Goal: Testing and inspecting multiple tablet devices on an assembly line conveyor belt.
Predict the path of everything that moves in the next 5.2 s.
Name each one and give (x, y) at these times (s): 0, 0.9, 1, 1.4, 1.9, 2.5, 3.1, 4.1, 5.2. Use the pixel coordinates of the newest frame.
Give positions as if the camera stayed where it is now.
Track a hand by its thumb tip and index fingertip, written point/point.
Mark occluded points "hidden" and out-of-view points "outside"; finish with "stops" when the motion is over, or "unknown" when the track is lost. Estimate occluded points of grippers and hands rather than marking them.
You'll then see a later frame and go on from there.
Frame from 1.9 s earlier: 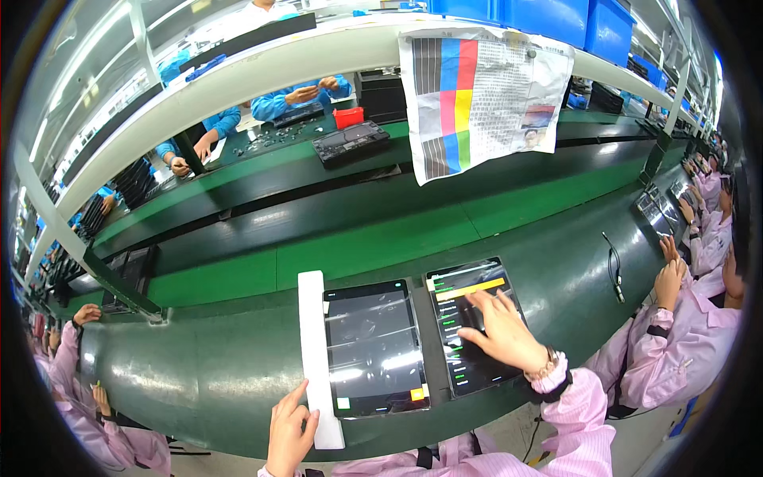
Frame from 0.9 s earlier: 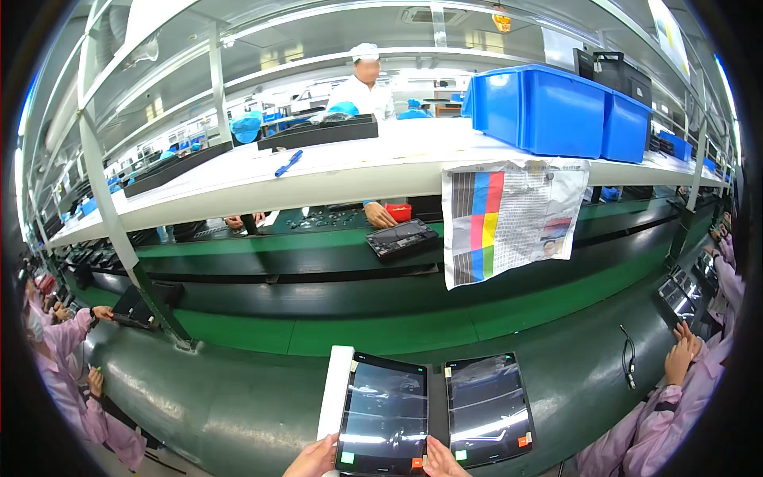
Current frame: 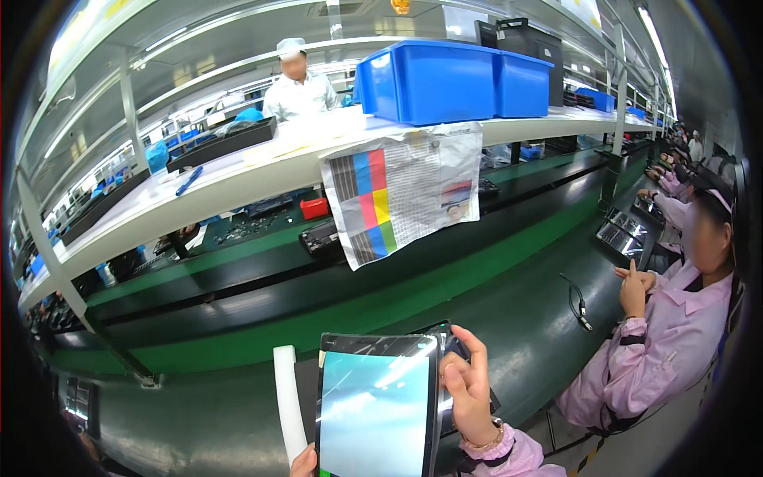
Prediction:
black tablet: (376, 410) (373, 364) (383, 345) (415, 270) (402, 260) (395, 259) (398, 262) (410, 384) (406, 334)
left hand: (311, 454)/(325, 442) (313, 423)/(328, 405) (314, 409)/(331, 391) (354, 335)/(370, 311) (356, 313)/(364, 291) (376, 333)/(362, 290) (380, 338)/(365, 294) (372, 385)/(371, 371) (381, 434)/(371, 411)
right hand: (446, 371)/(460, 333) (451, 370)/(410, 383) (471, 334)/(420, 350) (492, 246)/(449, 244) (463, 231)/(430, 230) (455, 229)/(425, 233) (459, 235)/(428, 237) (474, 361)/(445, 360) (492, 318)/(454, 312)

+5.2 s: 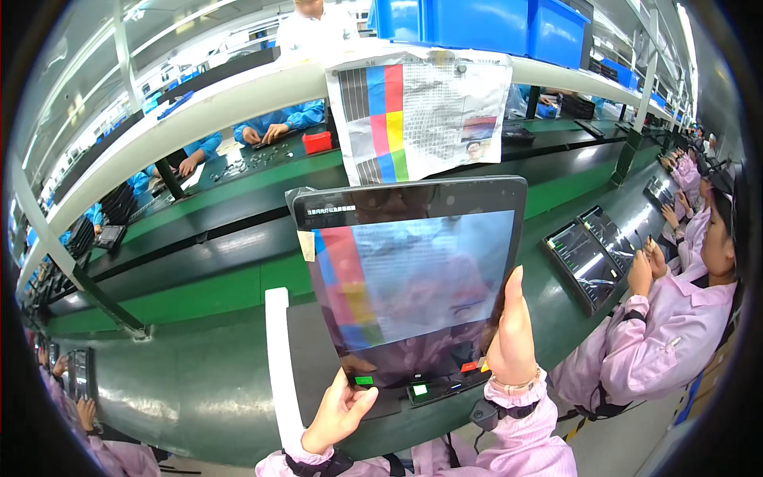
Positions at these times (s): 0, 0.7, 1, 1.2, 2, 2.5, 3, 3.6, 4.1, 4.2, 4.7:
black tablet: (414, 283) (410, 279) (411, 281) (408, 282) (412, 285) (393, 337) (370, 385) (342, 365) (327, 357) stops
long white foam strip: (280, 370) (280, 370) (280, 370) (280, 370) (280, 370) (280, 370) (280, 370) (283, 369) (266, 345) (292, 324) (378, 338)
left hand: (377, 396)/(368, 369) (372, 390)/(368, 369) (370, 389)/(366, 365) (367, 388)/(365, 367) (370, 390)/(365, 372) (357, 393)/(350, 361) (330, 380)/(326, 361) (312, 445)/(291, 419) (304, 432)/(272, 405) (327, 432)/(296, 403) (311, 423)/(295, 403)

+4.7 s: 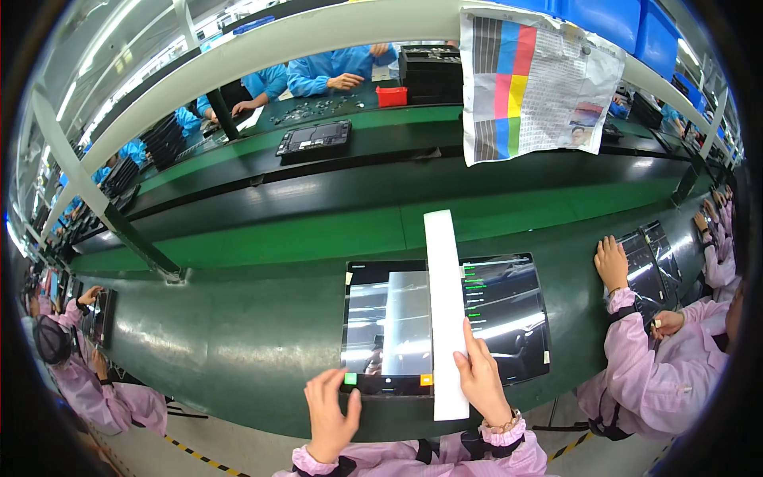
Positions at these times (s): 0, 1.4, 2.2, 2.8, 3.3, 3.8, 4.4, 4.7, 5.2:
long white foam strip: (447, 315) (445, 314) (445, 315) (408, 311) (289, 313) (329, 328) (332, 325) (350, 289) (350, 289)
left hand: (358, 398)/(345, 376) (355, 382)/(336, 365) (345, 367)/(334, 353) (357, 392)/(340, 365) (296, 375)/(285, 354) (313, 385)/(306, 366) (313, 385)/(307, 361) (410, 420)/(409, 383) (461, 405)/(454, 363)
right hand: (458, 360)/(472, 323) (453, 359)/(470, 323) (455, 359)/(470, 324) (426, 371)/(443, 330) (485, 335)/(494, 321) (501, 322)/(504, 297) (502, 318)/(509, 289) (544, 328)/(561, 305) (543, 329)/(539, 310)

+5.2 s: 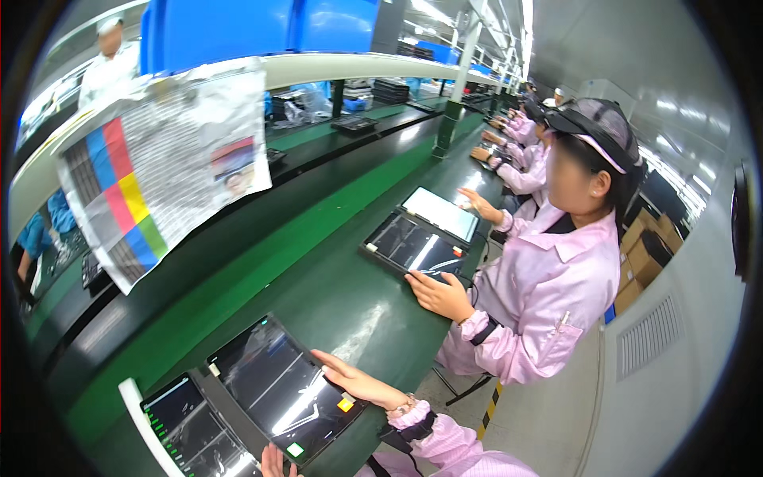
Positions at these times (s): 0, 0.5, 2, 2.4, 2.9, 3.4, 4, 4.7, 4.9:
black tablet: (284, 389) (294, 385) (215, 415) (221, 416) (190, 374) (178, 258) (176, 244) (171, 251) (180, 262)
left hand: outside/(269, 448) outside/(281, 449) outside/(229, 471) outside/(226, 474) (188, 476)/(192, 431) (150, 360)/(162, 329) (170, 353)/(159, 326) (171, 357)/(166, 338) (175, 357)/(169, 340)
right hand: (327, 374)/(317, 355) (337, 364)/(317, 359) (250, 369)/(243, 315) (260, 364)/(241, 359) (278, 351)/(231, 362) (245, 223)/(213, 233) (239, 214)/(210, 223) (240, 220)/(209, 231) (252, 235)/(221, 241)

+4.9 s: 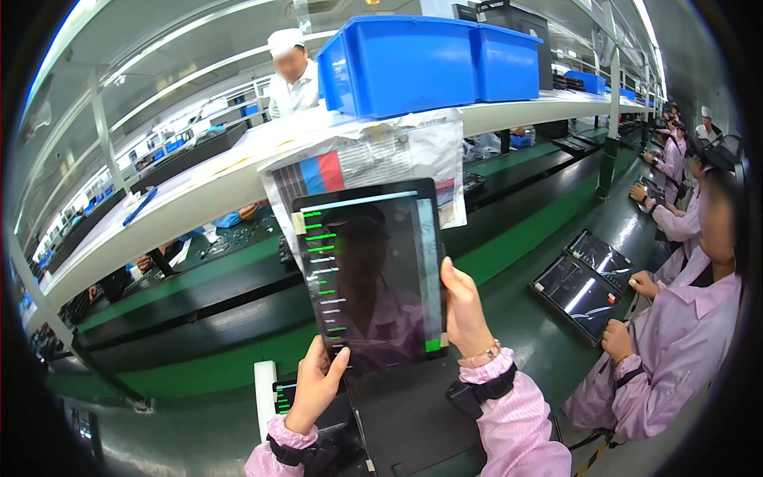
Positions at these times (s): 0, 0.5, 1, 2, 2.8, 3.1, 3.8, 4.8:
black tablet: (373, 277) (377, 357) (381, 358) (382, 363) stops
left hand: (347, 354)/(344, 339) (332, 357)/(333, 342) (352, 435)/(348, 410) (367, 456)/(347, 433) (365, 458)/(344, 430) (365, 459)/(347, 431) (363, 458)/(348, 434) (365, 461)/(343, 437)
right hand: (452, 264)/(422, 265) (454, 340)/(426, 344) (457, 348)/(433, 356) (473, 363)/(439, 355) (477, 363)/(441, 358) (479, 363)/(443, 358) (479, 364)/(445, 356) (484, 374)/(452, 367)

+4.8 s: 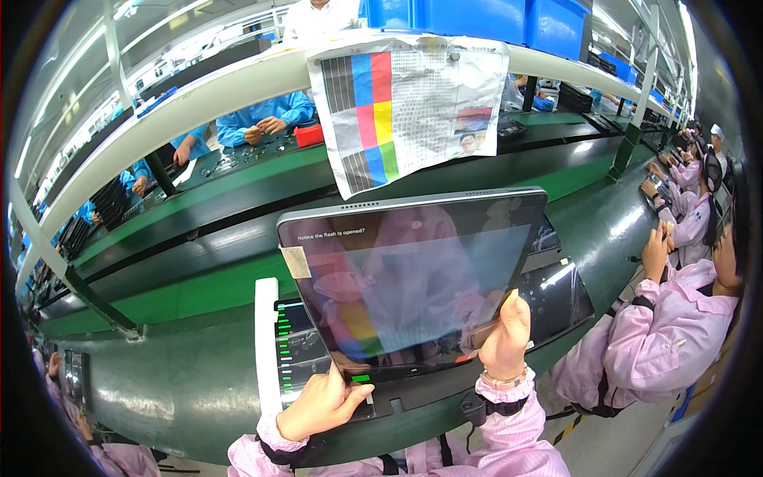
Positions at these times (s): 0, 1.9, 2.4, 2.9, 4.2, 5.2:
black tablet: (411, 283) (410, 275) (411, 290) (416, 338) (422, 332) (422, 332)
long white foam strip: (267, 354) (267, 354) (267, 354) (267, 354) (419, 326) (461, 298)
left hand: (371, 392)/(350, 363) (369, 387)/(348, 365) (377, 381)/(353, 349) (343, 338)/(356, 337) (444, 446)/(427, 399) (417, 436)/(409, 409)
right hand: (514, 300)/(482, 288) (510, 288)/(477, 278) (502, 292)/(487, 262) (479, 324)/(460, 319) (463, 370)/(460, 346) (499, 358)/(494, 343)

